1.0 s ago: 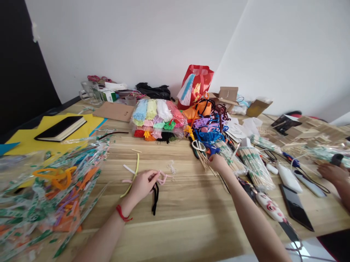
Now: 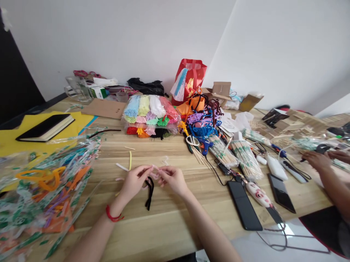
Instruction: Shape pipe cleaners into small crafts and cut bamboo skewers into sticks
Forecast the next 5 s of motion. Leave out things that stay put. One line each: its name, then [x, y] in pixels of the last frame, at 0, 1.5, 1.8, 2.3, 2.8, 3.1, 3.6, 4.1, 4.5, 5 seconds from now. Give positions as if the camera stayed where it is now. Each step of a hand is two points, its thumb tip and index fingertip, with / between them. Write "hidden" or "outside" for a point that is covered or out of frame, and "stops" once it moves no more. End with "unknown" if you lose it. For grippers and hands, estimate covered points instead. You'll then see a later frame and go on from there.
pink pipe cleaner bent into a small loop: [155, 173] [180, 166] [188, 165] [191, 167] [203, 171] [174, 170] [184, 177] [197, 182] [209, 176] [177, 177]
right hand: [159, 171]/[157, 171] [185, 170]/[180, 168] [190, 169]/[185, 166] [193, 169]/[189, 167] [203, 172]/[200, 171] [180, 175]/[175, 171] [187, 185]/[182, 180] [198, 188]/[194, 184] [209, 183]/[207, 178] [182, 186]/[176, 177]

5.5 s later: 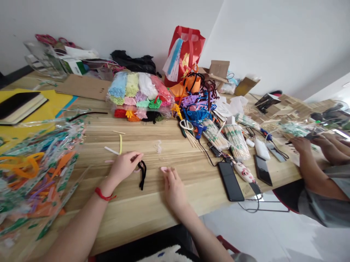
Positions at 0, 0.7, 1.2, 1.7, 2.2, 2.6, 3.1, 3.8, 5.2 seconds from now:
pink pipe cleaner bent into a small loop: [165, 170] [176, 170] [181, 178] [190, 156] [188, 152] [185, 141] [192, 144] [169, 156] [176, 144]
left hand: [142, 157]/[142, 158] [142, 156]/[142, 158] [142, 156]/[142, 159] [151, 161]/[154, 161] [186, 186]/[183, 167] [187, 187]/[184, 169] [189, 175]/[185, 160] [147, 150]/[145, 151] [141, 151]/[139, 156]
right hand: [171, 177]/[165, 169] [183, 167]/[180, 169] [185, 176]/[185, 177] [193, 156]/[193, 157] [192, 152]/[191, 153] [190, 142]/[189, 143] [196, 143]/[196, 145] [173, 156]/[169, 154] [179, 148]/[172, 143]

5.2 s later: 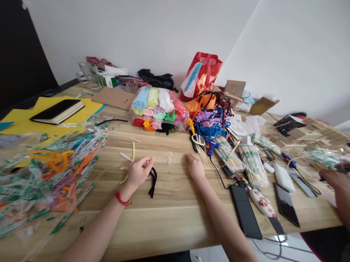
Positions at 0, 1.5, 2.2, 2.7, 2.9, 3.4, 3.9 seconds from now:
pink pipe cleaner bent into a small loop: [187, 157] [177, 141] [162, 145] [158, 145] [161, 150] [153, 158] [156, 160]
left hand: [154, 161]/[152, 165] [153, 160]/[150, 165] [151, 158]/[149, 164] [149, 157]/[148, 163] [149, 157]/[148, 163] [143, 154]/[143, 158] [144, 154]/[143, 159]
right hand: [190, 162]/[183, 156] [180, 144]/[177, 141] [164, 148]/[161, 145] [161, 147]/[156, 145] [164, 149]/[160, 147] [156, 158]/[148, 155] [161, 157]/[153, 155]

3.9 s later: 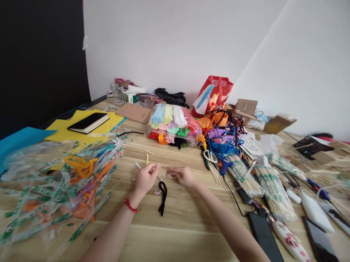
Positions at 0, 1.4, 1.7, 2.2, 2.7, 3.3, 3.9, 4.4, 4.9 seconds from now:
pink pipe cleaner bent into a small loop: [169, 174] [190, 164] [184, 166] [181, 167] [177, 168] [195, 171] [200, 173] [208, 181] [203, 186]
left hand: [159, 167]/[158, 172] [163, 169]/[160, 175] [164, 172]/[161, 178] [164, 172]/[161, 177] [164, 171]/[162, 176] [166, 173]/[162, 179] [163, 169]/[161, 174] [161, 168]/[159, 174] [162, 171]/[159, 177]
right hand: [174, 172]/[167, 168] [191, 167]/[190, 159] [187, 170]/[183, 164] [187, 169]/[183, 164] [183, 168]/[179, 164] [197, 171]/[195, 167] [200, 174]/[198, 170] [208, 184]/[206, 179] [203, 187]/[201, 181]

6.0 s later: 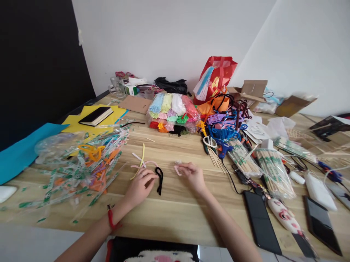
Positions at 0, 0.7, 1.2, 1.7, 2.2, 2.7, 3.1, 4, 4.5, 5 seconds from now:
pink pipe cleaner bent into a small loop: [178, 170] [183, 168] [171, 161] [156, 141] stops
folded black pipe cleaner: [159, 180] [158, 174] [154, 169] [156, 171] [186, 165] [163, 192] [171, 169] [158, 184] [159, 175] [154, 173]
long wavy pink pipe cleaner: [148, 163] [148, 163] [148, 163] [148, 163] [148, 163] [148, 163] [148, 163] [148, 163] [148, 163] [136, 158]
yellow pipe cleaner: [142, 160] [142, 160] [142, 160] [142, 160] [142, 160] [142, 160] [142, 160] [142, 160] [141, 156] [130, 157]
short white pipe cleaner: [138, 158] [138, 158] [138, 158] [138, 158] [138, 158] [138, 158] [138, 158] [138, 158] [138, 158] [122, 160]
left hand: [154, 179]/[158, 179] [159, 180]/[159, 175] [152, 170]/[154, 167] [154, 175]/[155, 173] [153, 175]/[156, 174] [145, 172]/[147, 171] [145, 173]/[148, 171] [145, 172]/[147, 171] [141, 172]/[143, 170] [132, 171]/[136, 167]
right hand: [180, 168]/[178, 167] [186, 166]/[184, 167] [175, 163]/[173, 160] [159, 171]/[154, 176] [189, 168]/[184, 165] [166, 189]/[163, 192] [175, 170]/[170, 170] [165, 187]/[160, 183] [167, 181]/[161, 174] [160, 179]/[155, 175]

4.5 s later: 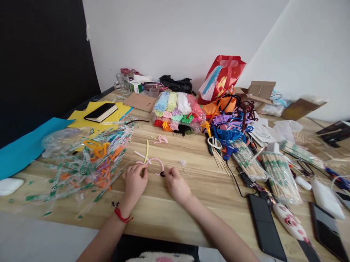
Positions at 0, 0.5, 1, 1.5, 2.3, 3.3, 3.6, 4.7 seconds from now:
folded black pipe cleaner: [163, 174] [158, 172] [158, 167] [172, 158] [167, 161] [170, 150] [176, 153] [183, 158]
long wavy pink pipe cleaner: [154, 159] [145, 157] [141, 156] [142, 156] [162, 148] [155, 150] stops
yellow pipe cleaner: [147, 154] [136, 155] [133, 154] [135, 155] [135, 154] [138, 151] [139, 151] [141, 150]
short white pipe cleaner: [141, 155] [131, 158] stops
left hand: [145, 171]/[148, 168] [136, 169]/[140, 165] [134, 166]/[134, 164] [134, 166]/[136, 166] [135, 169]/[139, 167] [140, 171]/[145, 171] stops
right hand: [171, 180]/[165, 173] [165, 178]/[159, 174] [163, 172]/[158, 170] [174, 164]/[171, 163] [171, 164]/[166, 162] [173, 150]/[169, 151] [178, 151]/[175, 152] [188, 157]/[183, 157]

